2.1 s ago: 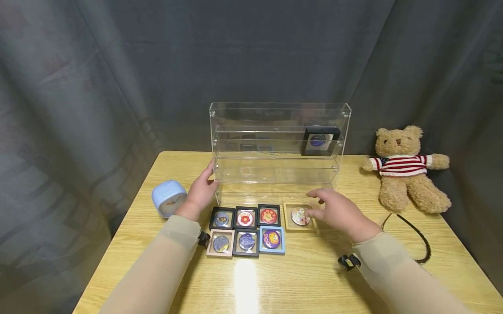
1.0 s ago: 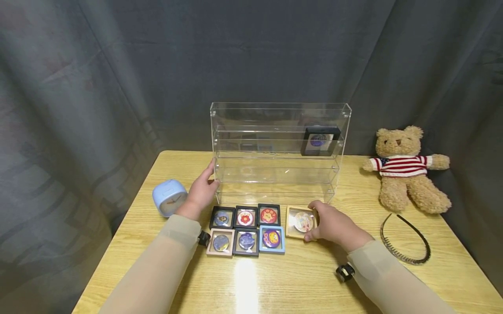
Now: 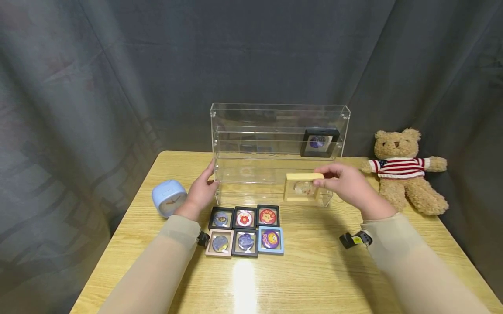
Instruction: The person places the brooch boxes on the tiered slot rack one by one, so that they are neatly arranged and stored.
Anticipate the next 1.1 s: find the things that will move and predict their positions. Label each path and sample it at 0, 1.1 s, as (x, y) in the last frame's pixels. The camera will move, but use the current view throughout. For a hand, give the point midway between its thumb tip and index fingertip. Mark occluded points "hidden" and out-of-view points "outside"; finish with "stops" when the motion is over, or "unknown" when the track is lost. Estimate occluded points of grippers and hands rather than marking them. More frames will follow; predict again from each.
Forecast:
yellow brooch box: (303, 188) (293, 128)
right hand: (316, 178) (306, 118)

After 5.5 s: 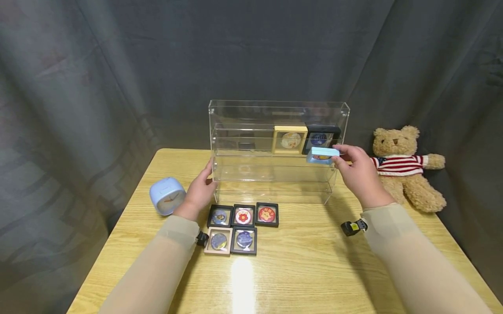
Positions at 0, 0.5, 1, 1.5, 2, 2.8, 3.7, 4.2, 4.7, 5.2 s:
light blue brooch box: (322, 156) (323, 157) (321, 160) (316, 168) stops
black brooch box with red and gold badge: (266, 214) (266, 214) (266, 214) (266, 214) (266, 214) (267, 214) (269, 216) (272, 218) (287, 180) (299, 154)
right hand: (338, 151) (341, 151) (335, 155) (330, 161) (330, 161) (277, 216) (277, 217) (281, 212) (301, 173) (313, 147)

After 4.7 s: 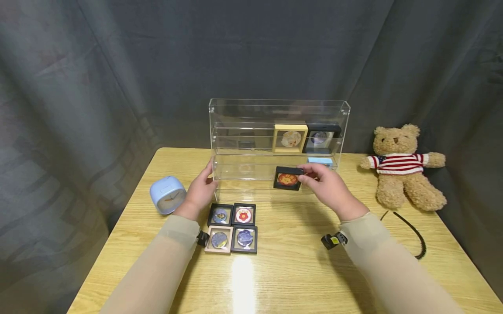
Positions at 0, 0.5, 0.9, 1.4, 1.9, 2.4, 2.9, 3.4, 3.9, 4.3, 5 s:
black brooch box with red and gold badge: (288, 179) (299, 152) (296, 154) (296, 164) (295, 170) stops
small black brooch box with blue badge: (244, 239) (244, 239) (244, 239) (244, 239) (244, 239) (244, 239) (244, 239) (245, 239) (250, 241) (255, 244) (264, 213)
right hand: (301, 172) (313, 146) (310, 148) (308, 159) (309, 163) (292, 171) (259, 223) (251, 236) (256, 243) (259, 238) (270, 208)

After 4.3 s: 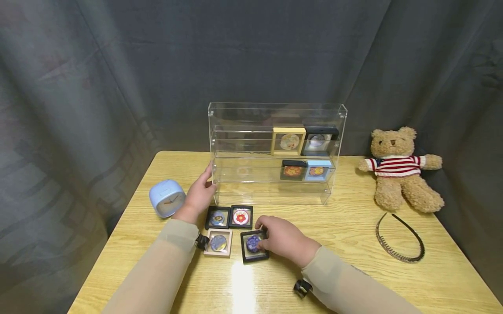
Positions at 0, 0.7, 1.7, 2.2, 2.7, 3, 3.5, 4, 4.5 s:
small black brooch box with blue badge: (254, 246) (263, 215) (274, 158) (272, 169) stops
right hand: (259, 240) (269, 210) (282, 152) (281, 162) (281, 164) (279, 163) (257, 197) (248, 214) (249, 220)

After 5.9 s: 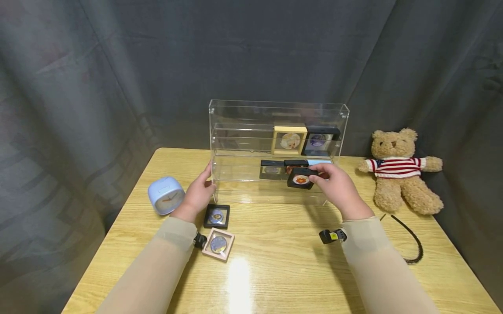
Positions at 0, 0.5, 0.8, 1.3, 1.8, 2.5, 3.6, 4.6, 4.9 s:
black brooch box with red flower on white badge: (302, 178) (314, 180) (316, 184) (314, 188) (311, 192) (305, 193) (312, 193) stops
pale pink brooch box: (218, 245) (218, 245) (218, 245) (218, 245) (218, 245) (218, 245) (218, 246) (241, 227) (267, 203)
right hand: (314, 173) (325, 175) (327, 179) (324, 184) (323, 190) (306, 187) (225, 251) (248, 223) (275, 197)

